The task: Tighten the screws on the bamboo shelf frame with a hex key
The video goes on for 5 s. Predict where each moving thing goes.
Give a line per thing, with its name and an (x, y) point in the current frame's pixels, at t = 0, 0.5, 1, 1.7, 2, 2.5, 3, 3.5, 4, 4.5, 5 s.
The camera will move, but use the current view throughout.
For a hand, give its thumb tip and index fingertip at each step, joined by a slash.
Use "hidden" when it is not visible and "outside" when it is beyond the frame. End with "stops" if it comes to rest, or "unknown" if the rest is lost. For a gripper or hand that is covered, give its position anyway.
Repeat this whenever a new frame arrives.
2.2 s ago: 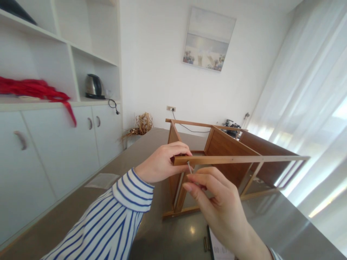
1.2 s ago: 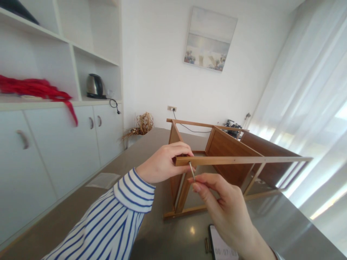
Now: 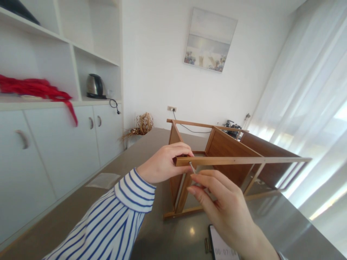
bamboo shelf frame: (232, 163) (232, 163) (232, 163) (231, 163) (232, 163) (232, 163) (232, 163) (231, 163) (232, 163) (231, 164) (239, 167)
silver hex key: (194, 171) (193, 171) (193, 172) (193, 171) (194, 172) (194, 173) (194, 173) (194, 173) (196, 175) (192, 229) (188, 232)
left hand: (195, 168)/(194, 162) (195, 168)/(193, 162) (195, 168)/(193, 161) (195, 169)/(193, 161) (195, 169)/(193, 161) (194, 169)/(193, 161) (195, 168)/(194, 161) (195, 168)/(194, 161) (196, 168)/(194, 161) (194, 169)/(195, 160) (184, 173)/(181, 149)
right hand: (195, 190)/(190, 181) (198, 183)/(194, 173) (198, 187)/(194, 179) (204, 193)/(198, 178) (202, 190)/(197, 180) (198, 185)/(203, 193) (197, 184)/(207, 199) (197, 183)/(206, 197) (200, 189)/(201, 192) (197, 237)/(202, 240) (191, 245)/(195, 244)

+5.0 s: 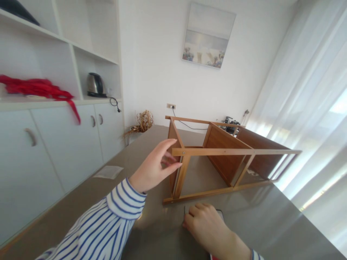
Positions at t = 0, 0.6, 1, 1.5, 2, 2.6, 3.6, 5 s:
bamboo shelf frame: (227, 157) (227, 158) (228, 153) (228, 145) (226, 141) stops
left hand: (179, 163)/(176, 142) (166, 203)/(163, 204) (167, 195)/(165, 198) (177, 192)/(177, 176) (180, 181)/(180, 175) (182, 181)/(179, 172) (181, 179)/(177, 171) (181, 180)/(176, 173)
right hand: (187, 225)/(190, 224) (198, 196)/(197, 194) (200, 190)/(199, 191) (205, 178)/(202, 178) (206, 172)/(204, 173) (206, 170)/(203, 171) (204, 207)/(205, 213) (202, 219)/(199, 223)

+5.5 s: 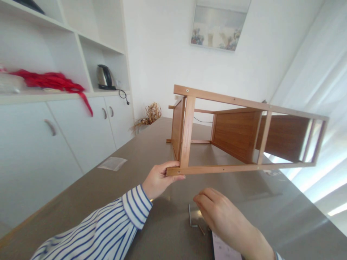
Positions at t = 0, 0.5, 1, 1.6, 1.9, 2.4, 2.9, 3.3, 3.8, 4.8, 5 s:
silver hex key: (190, 216) (190, 216) (190, 216) (190, 216) (190, 216) (190, 216) (189, 216) (191, 209) (199, 197) (182, 184) (181, 183)
small metal screw: (195, 200) (181, 174) (179, 175) (178, 175) (179, 175) stops
right hand: (202, 207)/(196, 210) (189, 186)/(181, 182) (184, 182)/(179, 179) (181, 177)/(181, 180) (182, 177)/(181, 181) (187, 185)/(188, 181) (194, 227)/(194, 225) (199, 218)/(197, 225) (204, 212)/(200, 213) (192, 200)/(185, 196) (190, 202)/(185, 195)

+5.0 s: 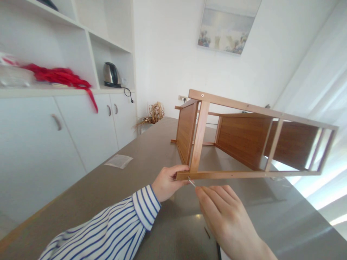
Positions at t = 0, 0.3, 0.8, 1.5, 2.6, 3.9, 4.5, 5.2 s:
right hand: (203, 204)/(196, 196) (200, 204)/(193, 204) (197, 194)/(192, 198) (191, 195)/(187, 196) (191, 201)/(188, 202) (202, 202)/(192, 195) (195, 202)/(190, 198) (198, 199)/(194, 197)

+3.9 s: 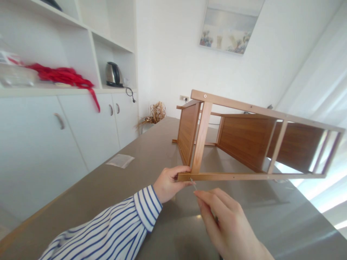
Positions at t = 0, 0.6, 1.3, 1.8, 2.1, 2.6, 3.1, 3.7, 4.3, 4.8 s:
right hand: (204, 204)/(194, 197) (197, 203)/(192, 200) (200, 201)/(195, 199) (196, 203)/(190, 199) (198, 208)/(188, 194) (193, 200)/(193, 197) (199, 199)/(193, 196) (203, 201)/(195, 197) (195, 209)/(189, 196) (196, 197)/(194, 198)

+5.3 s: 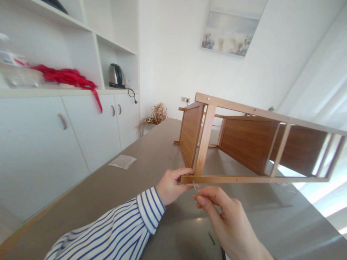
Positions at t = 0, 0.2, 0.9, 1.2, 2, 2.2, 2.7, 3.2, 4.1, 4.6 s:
right hand: (203, 200)/(199, 197) (205, 204)/(199, 197) (203, 200)/(202, 196) (197, 201)/(191, 199) (202, 202)/(195, 191) (204, 197)/(199, 194) (211, 207)/(201, 197) (199, 196)/(193, 192) (201, 202)/(194, 193) (202, 198)/(205, 208)

